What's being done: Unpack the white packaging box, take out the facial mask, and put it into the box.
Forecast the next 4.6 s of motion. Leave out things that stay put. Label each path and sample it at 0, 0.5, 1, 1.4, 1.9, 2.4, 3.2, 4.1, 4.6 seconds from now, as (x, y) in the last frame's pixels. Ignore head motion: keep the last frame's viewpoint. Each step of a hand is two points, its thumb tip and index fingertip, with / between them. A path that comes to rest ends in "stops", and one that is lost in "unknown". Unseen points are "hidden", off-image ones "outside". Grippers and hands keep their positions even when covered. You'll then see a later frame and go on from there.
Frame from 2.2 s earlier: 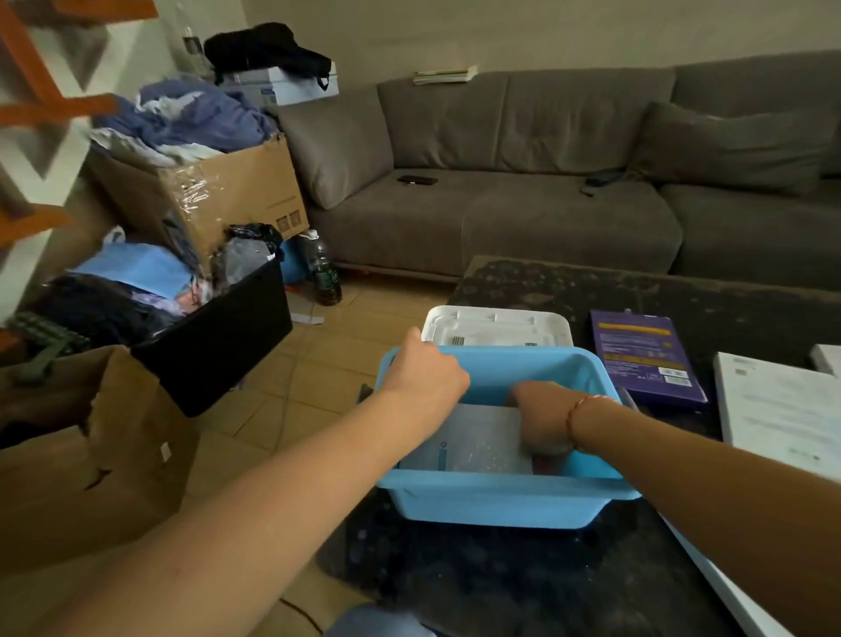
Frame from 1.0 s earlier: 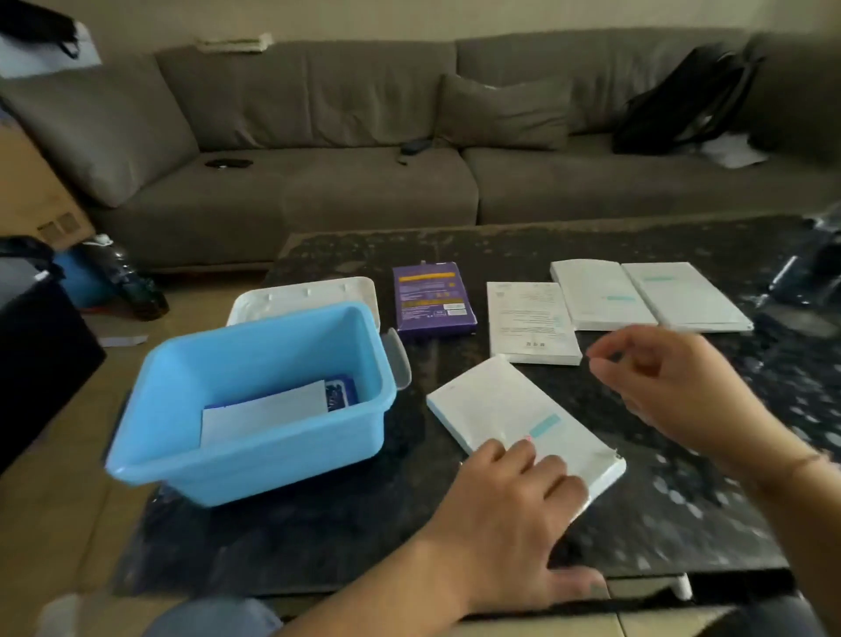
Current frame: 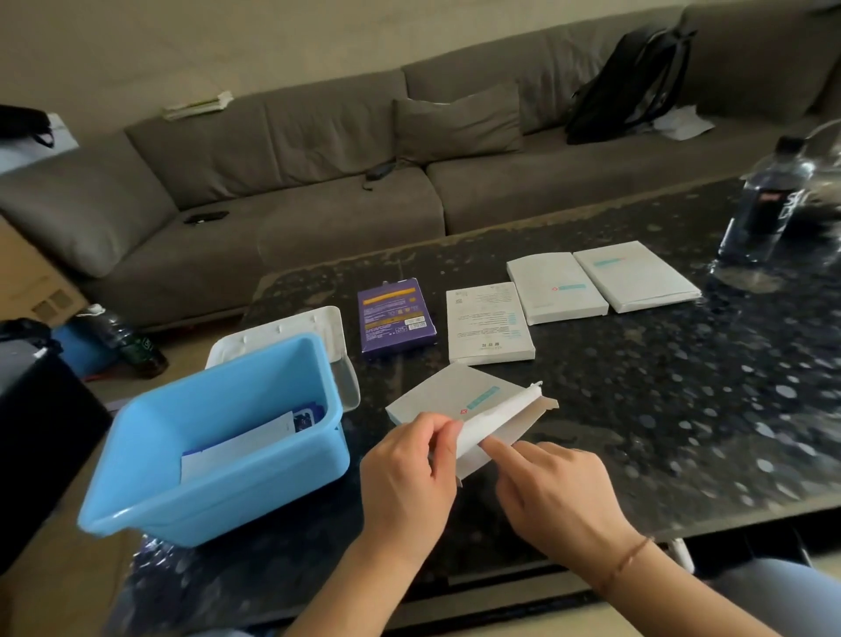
white packaging box: (467, 410) (467, 411) (463, 420) (467, 430) (483, 451) stops
white facial mask sachet: hidden hidden (520, 498) (576, 525) (489, 515) (377, 394) (228, 432) (248, 450) (235, 449)
left hand: (467, 425)/(457, 429) (462, 425)/(452, 431) (460, 455)/(451, 459) (557, 579)/(539, 513) (505, 513)/(508, 453) (336, 422)/(357, 398) (165, 430)/(186, 413) (190, 457)/(204, 457) (220, 338)/(206, 335)
right hand: (513, 474)/(490, 446) (498, 475)/(486, 443) (552, 532)/(538, 509) (609, 543)/(594, 522) (506, 470)/(465, 515) (407, 378)/(414, 347) (270, 411)/(260, 411) (285, 439)/(292, 444) (263, 363)/(239, 361)

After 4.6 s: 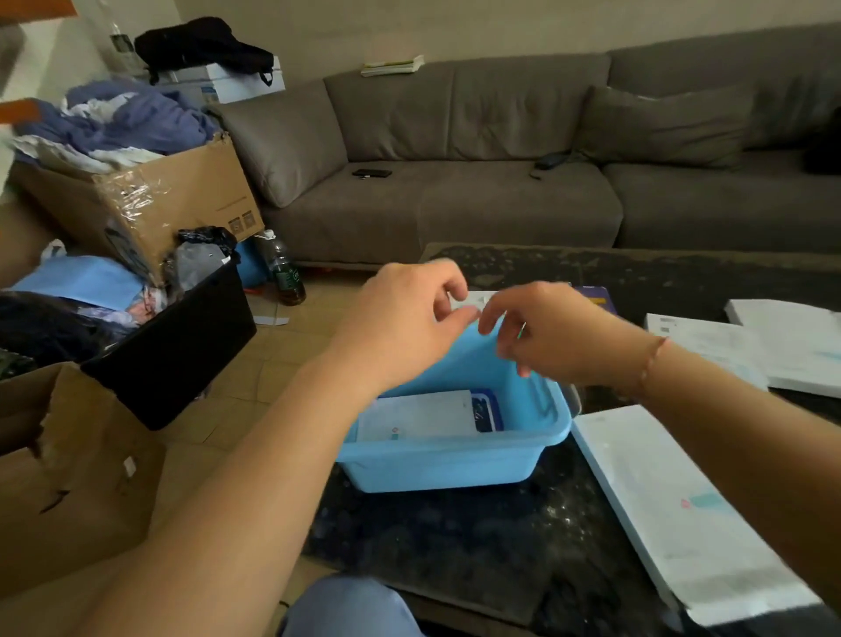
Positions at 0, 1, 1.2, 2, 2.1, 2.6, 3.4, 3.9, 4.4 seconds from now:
white packaging box: (681, 506) (657, 440) (651, 435) (638, 439) (636, 438) (633, 479) (650, 512) stops
white facial mask sachet: hidden hidden hidden (746, 528) (758, 542) outside outside (528, 339) (430, 395)
left hand: (479, 307)/(463, 300) (697, 446)/(687, 464) (691, 434)/(681, 453) (695, 465)/(680, 475) (695, 472)/(681, 480) outside/(832, 565) outside (454, 289)/(457, 258) (390, 364)/(393, 347)
right hand: (498, 343)/(477, 334) (781, 519)/(767, 520) (758, 488)/(767, 523) (807, 563)/(760, 531) (816, 578)/(775, 548) outside outside (581, 331)/(567, 321) (482, 386)/(472, 382)

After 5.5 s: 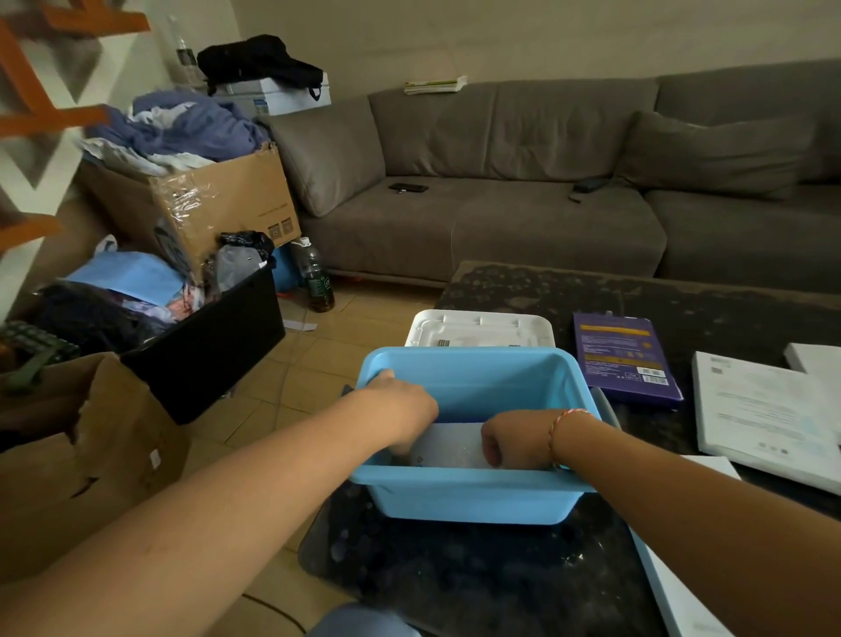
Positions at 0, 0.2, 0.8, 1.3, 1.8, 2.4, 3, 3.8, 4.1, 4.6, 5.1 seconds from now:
white packaging box: (683, 578) (683, 578) (700, 552) (721, 505) (732, 502) (722, 520) (724, 567) stops
white facial mask sachet: hidden hidden hidden hidden hidden outside outside (805, 456) (518, 339) (451, 438) (444, 454)
left hand: (405, 437)/(413, 431) (406, 432)/(417, 417) outside (821, 540)/(787, 533) (821, 518)/(784, 507) (831, 607)/(780, 589) outside (726, 412)/(704, 386) (459, 290)/(469, 258) (402, 374)/(413, 382) (394, 396)/(411, 408)
right hand: (499, 458)/(497, 459) (515, 446)/(490, 439) outside outside (767, 591)/(766, 541) outside outside outside/(833, 425) (563, 320)/(556, 295) (506, 426)/(483, 398) (488, 431)/(487, 416)

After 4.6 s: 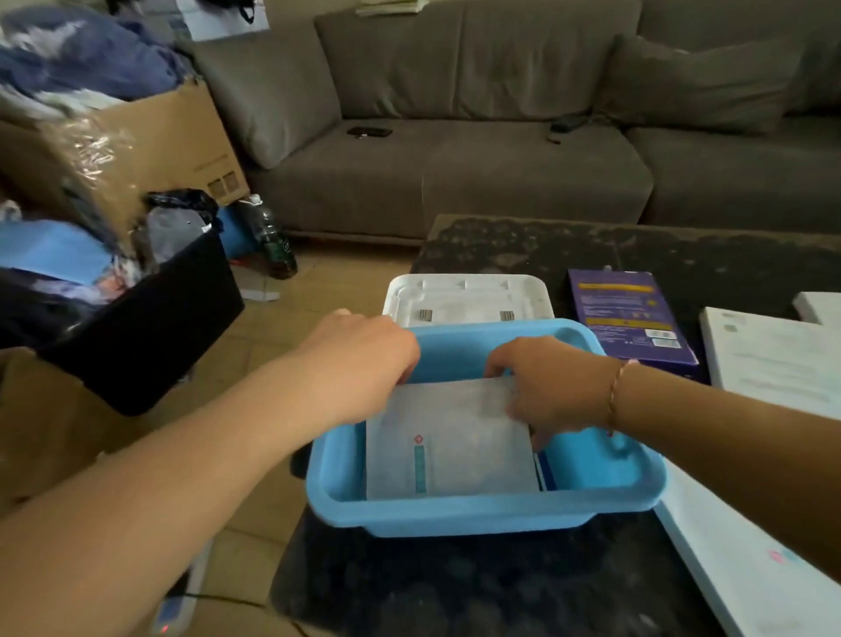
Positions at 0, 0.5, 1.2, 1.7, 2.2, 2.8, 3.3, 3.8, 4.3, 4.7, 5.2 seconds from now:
white packaging box: (749, 558) (749, 558) (749, 558) (749, 558) (749, 558) (759, 532) (783, 483) (771, 478) (770, 495) (742, 535) (749, 553)
white facial mask sachet: (449, 440) (442, 458) (443, 473) (444, 473) (456, 444) stops
left hand: (383, 364)/(398, 373) (375, 390)/(397, 406) (532, 448)/(542, 448) (530, 449)/(538, 456) (535, 347)/(554, 342) outside outside/(837, 494) outside/(834, 484) outside outside outside
right hand: (514, 419)/(482, 384) (491, 423)/(488, 404) (558, 344)/(550, 313) (568, 340)/(552, 317) (621, 323)/(617, 299) outside outside (791, 578)/(797, 550) outside outside outside

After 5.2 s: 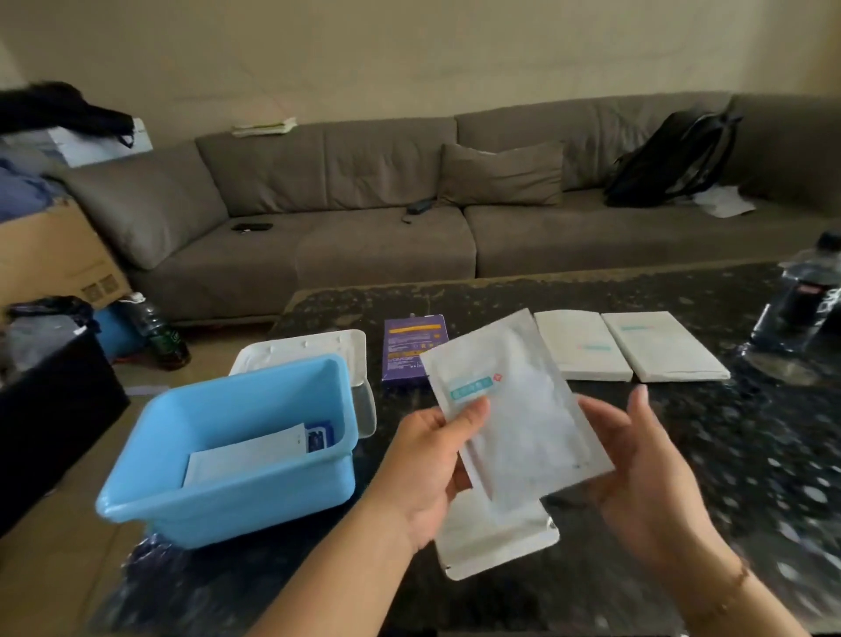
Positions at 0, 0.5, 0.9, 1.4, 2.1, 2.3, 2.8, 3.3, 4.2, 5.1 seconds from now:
white packaging box: (493, 525) (493, 525) (493, 525) (493, 525) (493, 525) (493, 525) (493, 525) (482, 476) (482, 524) (478, 535)
white facial mask sachet: (515, 410) (374, 418) (229, 379) (232, 453) (256, 456) (255, 454) (241, 455) stops
left hand: (493, 401)/(501, 393) (322, 370)/(340, 373) (181, 343)/(195, 340) (224, 405)/(225, 392) (237, 485)/(257, 445) (237, 478)/(253, 442) (449, 590)/(457, 549) (457, 508)/(469, 487) (436, 457)/(444, 439) (443, 471)/(447, 470)
right hand: (622, 385)/(550, 402) (427, 428)/(422, 431) (291, 343)/(285, 339) (278, 413)/(269, 406) (296, 448)/(297, 410) (289, 445)/(289, 416) (582, 519)/(544, 474) (568, 509)/(553, 489) (529, 452)/(521, 441) (459, 483)/(469, 468)

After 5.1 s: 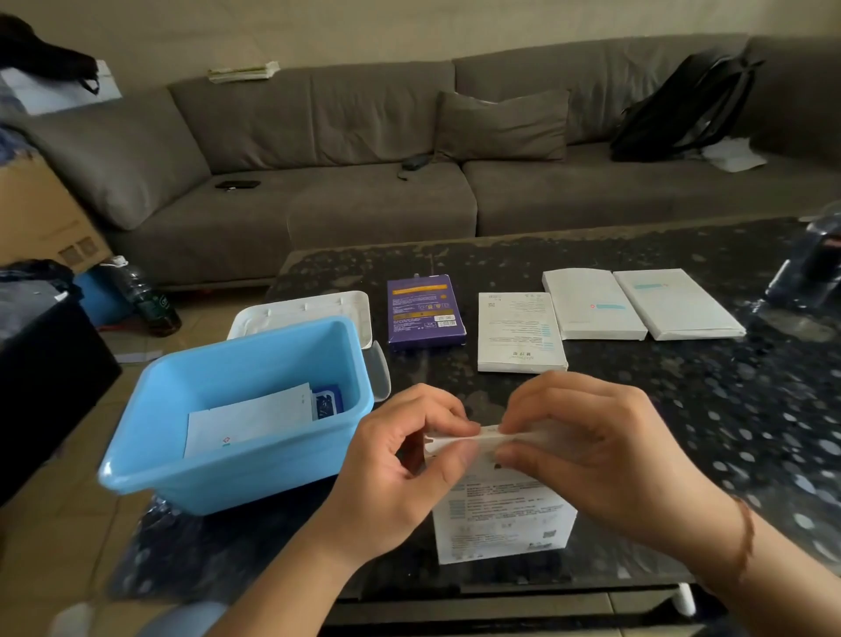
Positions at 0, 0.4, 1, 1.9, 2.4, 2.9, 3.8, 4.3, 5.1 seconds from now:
white packaging box: (503, 496) (500, 495) (505, 491) (503, 500) (502, 502) (506, 494) (504, 503) (493, 456) (415, 332)
left hand: (477, 435)/(479, 433) (478, 430)/(480, 428) (492, 445)/(486, 420) (497, 446)/(508, 423) (501, 450)/(510, 425) (497, 447)/(504, 425) (514, 449)/(509, 430) (477, 380)/(473, 364) (476, 379)/(446, 333)
right hand: (498, 448)/(504, 431) (514, 419)/(514, 417) (509, 438)/(512, 431) (523, 415)/(512, 423) (535, 462)/(520, 443) (537, 432)/(529, 408) (505, 452)/(519, 429) (542, 497)/(544, 422) (479, 332)/(479, 328)

